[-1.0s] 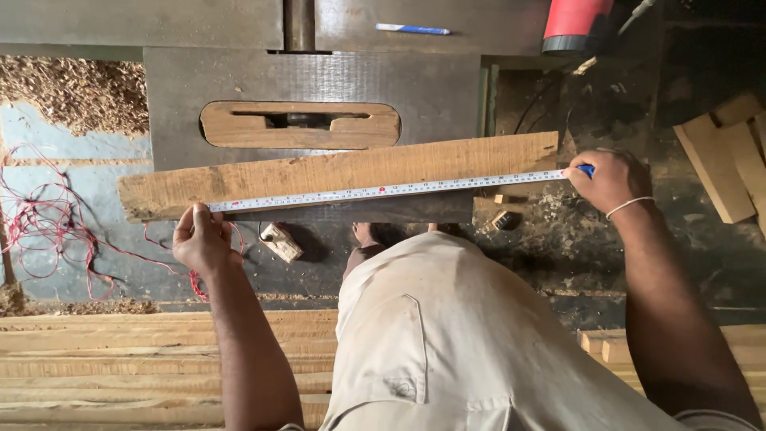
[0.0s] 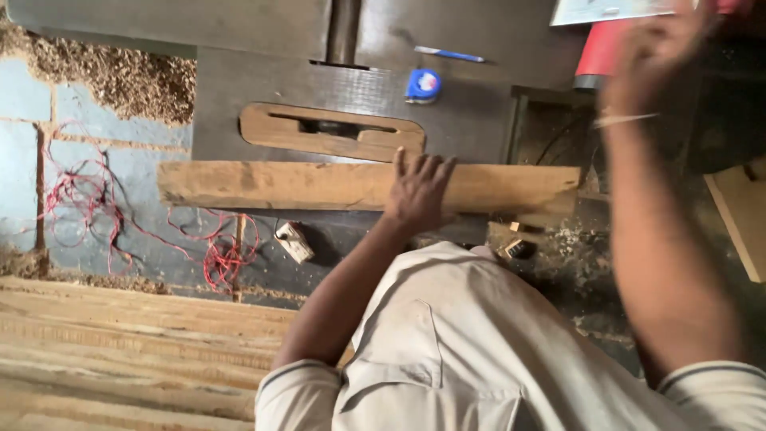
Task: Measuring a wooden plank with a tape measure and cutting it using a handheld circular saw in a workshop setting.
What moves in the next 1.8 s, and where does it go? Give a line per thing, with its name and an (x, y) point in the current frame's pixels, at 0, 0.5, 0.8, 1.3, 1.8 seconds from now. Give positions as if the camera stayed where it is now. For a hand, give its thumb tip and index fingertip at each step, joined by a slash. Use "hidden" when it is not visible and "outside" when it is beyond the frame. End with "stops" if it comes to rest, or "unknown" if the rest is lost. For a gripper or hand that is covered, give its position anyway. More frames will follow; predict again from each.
long wooden plank: (369, 188) (362, 167) (365, 165) (356, 167) (343, 160)
red handheld circular saw: (604, 50) (627, 126) (641, 173) (665, 253) (584, 272)
left hand: (455, 226)/(451, 155) (454, 205)/(445, 144) (455, 205)/(450, 147) (455, 214)/(451, 155) (455, 214)/(452, 152)

